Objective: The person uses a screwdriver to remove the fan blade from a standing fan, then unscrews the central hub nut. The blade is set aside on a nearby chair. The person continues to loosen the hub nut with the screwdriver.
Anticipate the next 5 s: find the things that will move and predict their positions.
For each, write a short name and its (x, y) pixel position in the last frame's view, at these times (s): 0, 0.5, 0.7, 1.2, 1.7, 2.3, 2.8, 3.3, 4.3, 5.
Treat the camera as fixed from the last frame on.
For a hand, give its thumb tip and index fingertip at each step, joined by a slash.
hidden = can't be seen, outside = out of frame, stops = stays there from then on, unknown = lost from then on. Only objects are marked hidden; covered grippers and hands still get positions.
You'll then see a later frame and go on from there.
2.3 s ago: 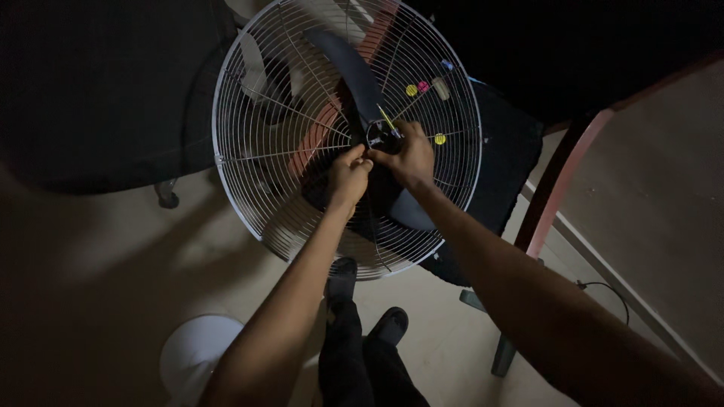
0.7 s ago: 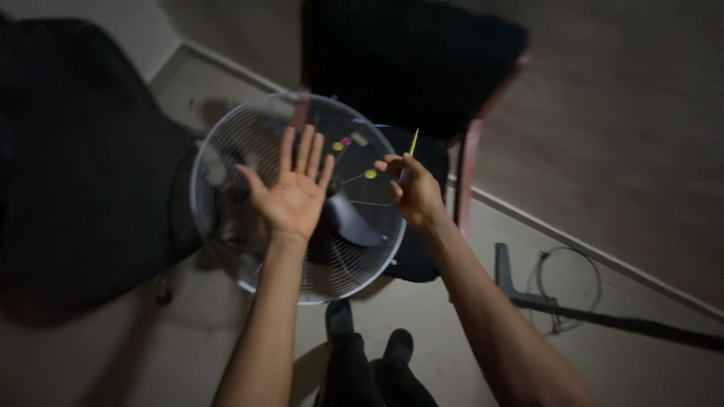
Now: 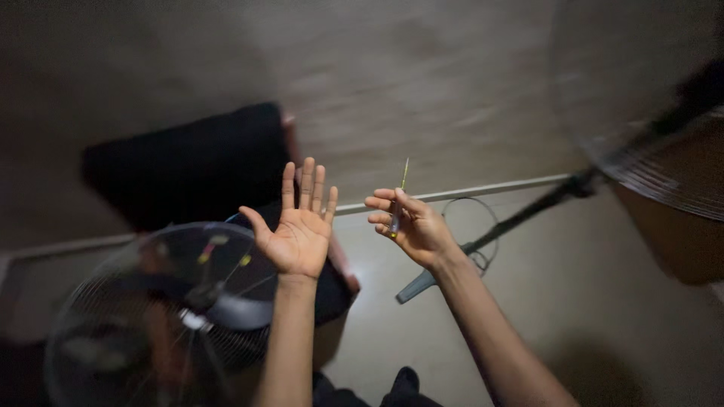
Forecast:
screwdriver with clear purple handle and yellow shaft: (399, 201) (542, 211) (580, 219) (632, 227) (620, 222) (608, 202) (623, 179) (625, 185) (660, 150) (652, 157)
left hand: (236, 207)/(291, 162) (428, 155)/(492, 143) (477, 138)/(540, 132) (481, 134)/(533, 128) (573, 134)/(604, 144) (596, 153)/(609, 159) (676, 66)/(679, 87) (698, 38)/(711, 65) (712, 17)/(681, 65) (682, 13)/(682, 69)
right hand: (401, 189)/(378, 194) (548, 200)/(516, 199) (587, 212)/(552, 209) (641, 216)/(601, 213) (616, 223)/(587, 209) (602, 207)/(590, 198) (620, 181)/(605, 174) (622, 187)/(607, 178) (654, 152)/(641, 147) (646, 160)/(633, 155)

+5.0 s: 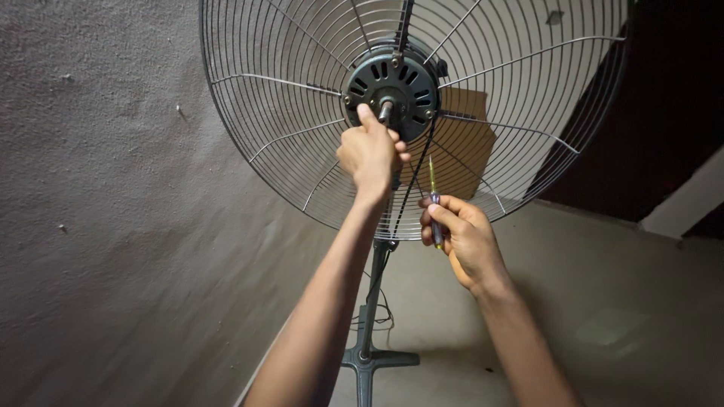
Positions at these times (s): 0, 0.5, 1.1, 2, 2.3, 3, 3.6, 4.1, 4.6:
screwdriver with clear purple handle and yellow shaft: (434, 201) (438, 202) (437, 201) (434, 199) (436, 196) (444, 150) (456, 166) (443, 152) (432, 144)
left hand: (359, 104)/(394, 137) (391, 97)/(380, 113) (388, 96)/(376, 114) (363, 103)/(386, 138) (387, 102)/(380, 119) (394, 114)/(390, 93) (398, 93)/(396, 90) (397, 95)/(387, 85) (396, 103)/(396, 95)
right hand: (434, 207)/(423, 206) (438, 207)/(427, 207) (434, 206)/(424, 206) (433, 203)/(422, 204) (435, 200)/(425, 200) (442, 152)/(428, 158) (452, 165)/(441, 169) (440, 156)/(430, 161) (429, 143)/(421, 144)

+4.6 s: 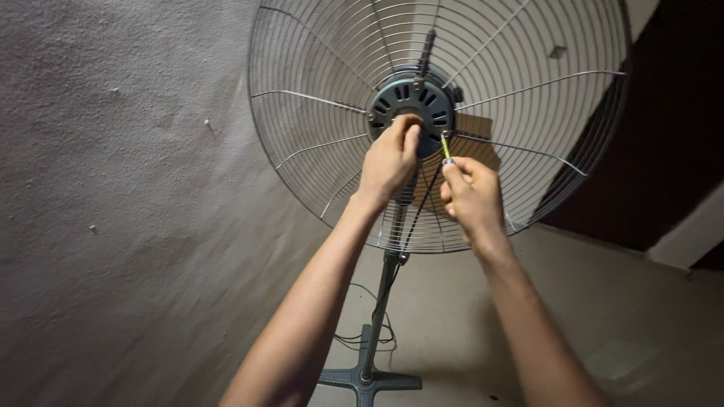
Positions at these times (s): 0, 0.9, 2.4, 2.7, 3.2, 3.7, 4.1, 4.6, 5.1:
screwdriver with clear purple handle and yellow shaft: (449, 165) (460, 160) (460, 153) (462, 149) (471, 149) (467, 152) (468, 157) (458, 156) (471, 159)
left hand: (417, 127)/(417, 119) (416, 133)/(414, 116) (417, 139)/(415, 119) (416, 138)/(416, 119) (420, 141)/(416, 120) (423, 142)/(417, 120) (418, 142)/(415, 122) (414, 145)/(409, 124) (420, 147)/(415, 123)
right hand: (447, 164)/(439, 165) (456, 162)/(451, 162) (456, 149)/(457, 162) (466, 153)/(457, 169) (471, 147)/(459, 157) (461, 155)/(460, 168) (465, 151)/(451, 155) (459, 162)/(451, 174) (480, 157)/(467, 166)

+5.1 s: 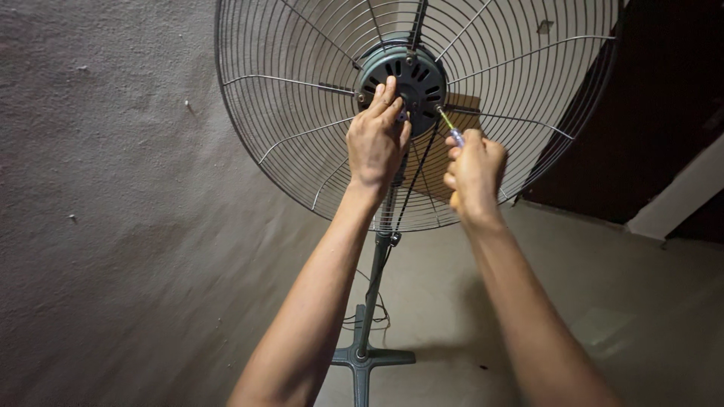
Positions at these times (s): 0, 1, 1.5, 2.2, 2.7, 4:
left hand: (406, 125)/(400, 100) (405, 120)/(399, 97) (409, 130)/(388, 118) (421, 107)/(436, 116) stops
right hand: (466, 133)/(454, 143) (457, 127)/(456, 124) (462, 132)/(466, 122) (453, 137)/(453, 125) (450, 146)/(449, 130) (450, 134)/(457, 124)

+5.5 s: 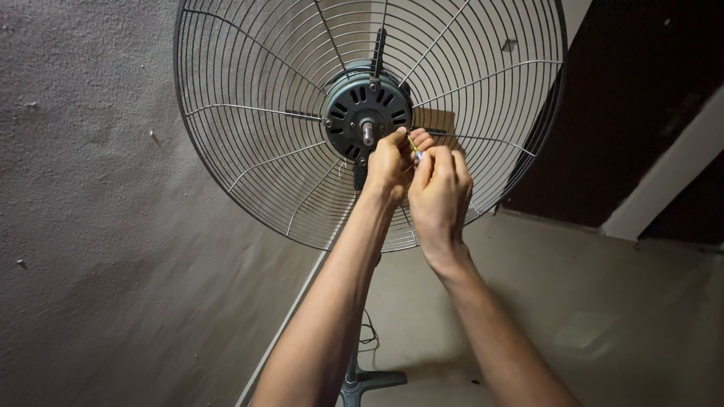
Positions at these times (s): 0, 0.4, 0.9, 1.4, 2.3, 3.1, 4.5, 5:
screwdriver with clear purple handle and yellow shaft: (420, 156) (428, 147) (424, 142) (451, 165) (436, 136) (428, 129) (430, 135) (444, 149)
left hand: (402, 127)/(421, 130) (404, 119)/(423, 127) (409, 123)/(425, 125) (399, 132)/(430, 132) (385, 126)/(401, 126) (384, 127)/(406, 131) (384, 129)/(403, 128) (399, 141)/(407, 139)
right hand: (426, 151)/(428, 156) (430, 146)/(430, 148) (419, 142)/(422, 130) (450, 160)/(463, 159) (411, 126)/(420, 142) (406, 126)/(420, 127) (405, 127)/(417, 132) (450, 121)/(441, 131)

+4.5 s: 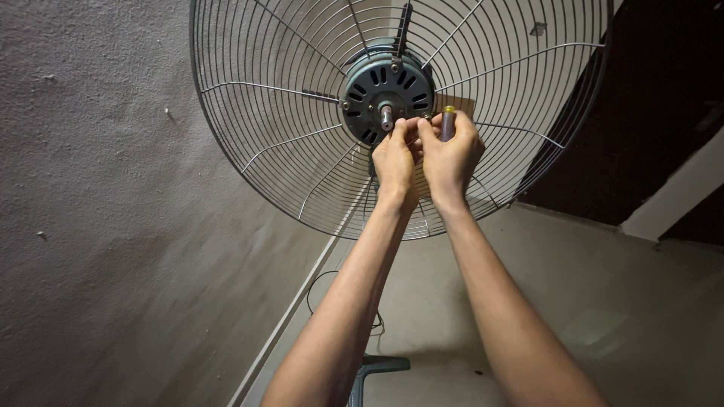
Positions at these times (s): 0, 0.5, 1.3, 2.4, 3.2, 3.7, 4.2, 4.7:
screwdriver with clear purple handle and yellow shaft: (447, 130) (462, 145) (428, 92) (411, 100) (412, 96) (418, 100) (418, 95) (417, 90)
small metal screw: (421, 119) (427, 134) hidden hidden hidden hidden hidden hidden
left hand: (398, 121)/(418, 122) (415, 135)/(423, 133) (399, 92)/(387, 63) (395, 106)/(382, 64) (396, 105)/(383, 64) (399, 104)/(384, 65) (402, 100)/(386, 60) (393, 101)/(377, 62)
right hand: (421, 120)/(433, 126) (470, 115)/(459, 126) (432, 89)/(445, 97) (420, 100)/(422, 102) (412, 101)/(417, 105) (412, 97)/(419, 92) (409, 90)/(411, 97) (416, 94)/(420, 88)

